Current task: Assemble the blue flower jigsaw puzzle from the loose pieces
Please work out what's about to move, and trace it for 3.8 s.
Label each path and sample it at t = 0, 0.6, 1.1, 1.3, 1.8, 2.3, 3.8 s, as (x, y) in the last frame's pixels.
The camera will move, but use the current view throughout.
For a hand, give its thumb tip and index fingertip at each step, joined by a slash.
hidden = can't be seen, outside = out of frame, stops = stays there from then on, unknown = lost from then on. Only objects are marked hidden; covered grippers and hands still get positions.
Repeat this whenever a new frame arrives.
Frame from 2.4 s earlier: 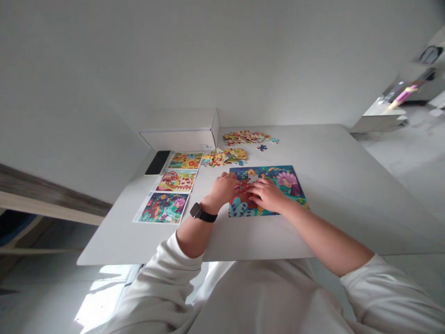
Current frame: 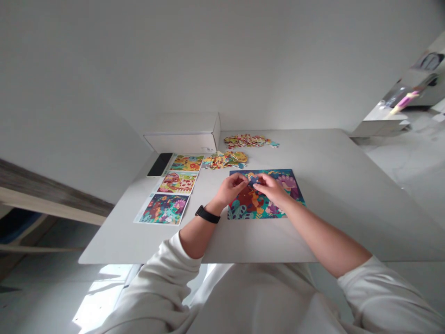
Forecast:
dark blue puzzle piece: (253, 181) (265, 172) (258, 176) (257, 176) (255, 184) (264, 175) (252, 182)
left hand: (251, 181)/(246, 183) (244, 174)/(241, 170) (254, 185)/(248, 176) (253, 184)/(246, 176) (253, 185)/(247, 179) (240, 172)/(243, 165) (249, 191)/(253, 186)
right hand: (252, 185)/(253, 179) (261, 175)/(265, 167) (254, 182)/(257, 171) (253, 183)/(255, 171) (259, 185)/(252, 182) (262, 180)/(258, 175) (258, 185)/(253, 185)

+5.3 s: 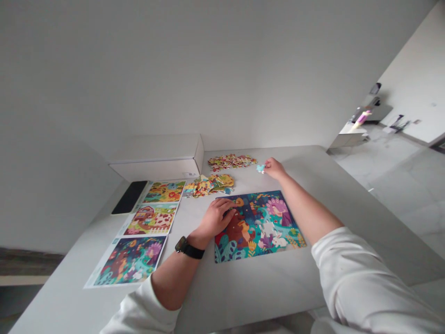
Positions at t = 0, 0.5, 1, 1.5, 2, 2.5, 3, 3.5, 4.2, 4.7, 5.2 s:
turquoise puzzle piece: (261, 168) (248, 204) (245, 215) (248, 209) (244, 209) (245, 208) (245, 209) (244, 209) (252, 199) (246, 209) (246, 207)
left hand: (235, 209)/(239, 207) (243, 205)/(238, 201) (246, 214)/(239, 210) (244, 212)/(238, 209) (242, 209)/(235, 211) (240, 209)/(235, 211) (241, 210)/(237, 212) (242, 210)/(236, 211) (242, 210)/(238, 210) (245, 213)/(238, 212) (242, 209)/(239, 208)
right hand: (262, 170)/(264, 166) (252, 203)/(252, 193) (247, 210)/(249, 208) (250, 205)/(254, 206) (246, 210)/(248, 207) (246, 210)/(247, 209) (248, 208)/(249, 204) (248, 207)/(246, 205) (253, 204)/(256, 199) (245, 221)/(244, 212) (248, 211)/(247, 205)

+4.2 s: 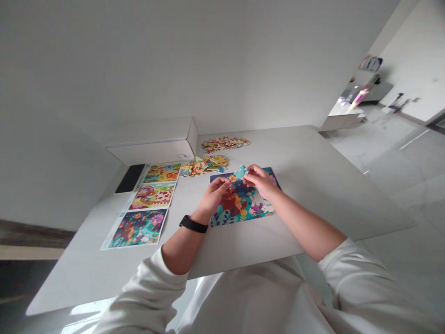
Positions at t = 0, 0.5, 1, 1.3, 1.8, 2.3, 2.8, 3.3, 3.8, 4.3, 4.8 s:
turquoise puzzle piece: (241, 173) (235, 182) (236, 180) (236, 180) (252, 183) (255, 196) (256, 197) (257, 196) (254, 195) hidden hidden
blue flower jigsaw puzzle: (245, 196) (245, 196) (245, 196) (245, 196) (245, 196) (245, 196) (245, 196) (245, 196) (245, 196) (246, 195) (272, 186)
left hand: (232, 182)/(229, 185) (234, 185)/(229, 186) (231, 181)/(230, 183) (236, 187)/(230, 185) (243, 195)/(240, 189) (247, 208)/(252, 202) (252, 211)/(256, 205) (252, 212)/(256, 204) (250, 217)/(253, 199) (218, 226)/(223, 206) (249, 214)/(252, 196)
right hand: (242, 177)/(245, 174) (235, 193)/(235, 186) (238, 185)/(238, 180) (239, 184)/(238, 178) (251, 186)/(250, 181) (261, 198)/(259, 194) (261, 199)/(259, 195) (262, 198)/(259, 194) (261, 202)/(256, 195) (268, 216)/(260, 201) (294, 204)/(286, 194)

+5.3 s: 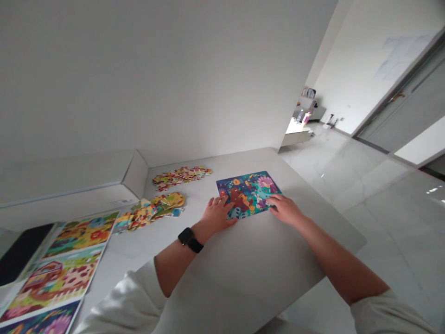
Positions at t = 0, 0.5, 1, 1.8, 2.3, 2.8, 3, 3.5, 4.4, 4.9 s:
blue flower jigsaw puzzle: (248, 193) (243, 173) (240, 172) (243, 173) stops
pile of yellow, green and orange puzzle pieces: (152, 211) (152, 211) (152, 211) (145, 217) (163, 214) (181, 208) (184, 208) (189, 205) (181, 207) (181, 207)
left hand: (236, 219)/(234, 204) (232, 193)/(231, 183) (224, 198)/(225, 185) (137, 232)/(144, 210) (154, 230)/(162, 211) (168, 223)/(173, 203) (178, 218)/(178, 202) (182, 217)/(182, 201) (182, 231)/(188, 226) (175, 225)/(181, 222)
right hand: (271, 207)/(265, 201) (260, 184)/(255, 181) (256, 183)/(251, 177) (163, 224)/(149, 205) (178, 218)/(168, 207) (199, 211)/(187, 200) (200, 209)/(190, 203) (209, 205)/(205, 200) (216, 194)/(214, 193) (192, 211)/(198, 205)

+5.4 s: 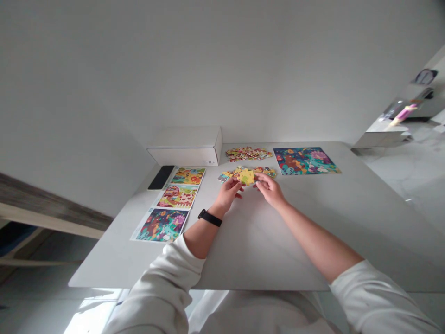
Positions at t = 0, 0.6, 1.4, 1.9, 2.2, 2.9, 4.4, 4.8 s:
yellow puzzle piece: (247, 176) (255, 178) (254, 202) (259, 208) (257, 213) stops
left hand: (245, 181)/(240, 183) (247, 186)/(243, 177) (251, 210)/(253, 200) (254, 216)/(257, 207) (253, 221)/(257, 214) (253, 213)/(256, 209) (250, 193)/(247, 196) (250, 198)/(246, 198)
right hand: (255, 182)/(253, 176) (258, 179)/(261, 175) (257, 204)/(259, 199) (269, 191)/(269, 187) (267, 193)/(266, 190) (274, 188)/(271, 185) (257, 199)/(255, 196) (260, 196)/(259, 191)

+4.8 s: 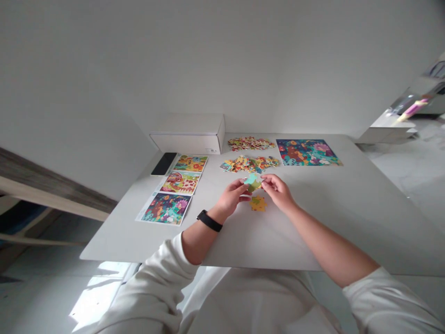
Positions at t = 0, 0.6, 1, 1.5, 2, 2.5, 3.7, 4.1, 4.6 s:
green and aqua puzzle piece: (253, 182) (256, 183) (255, 184) (254, 183) (267, 175) (276, 173) hidden hidden hidden
left hand: (251, 185)/(248, 186) (247, 181)/(244, 180) (248, 183)/(243, 180) (248, 182)/(242, 180) (245, 181)/(241, 179) (246, 183)/(242, 180) (233, 175)/(235, 169) (242, 182)/(247, 173) (240, 181)/(243, 170)
right hand: (261, 183)/(260, 179) (260, 184)/(262, 181) (258, 185)/(261, 182) (258, 186)/(260, 182) (272, 178)/(273, 174) (272, 182)/(271, 177) (267, 167)/(262, 164) (253, 160)/(252, 160) (255, 156)/(254, 155)

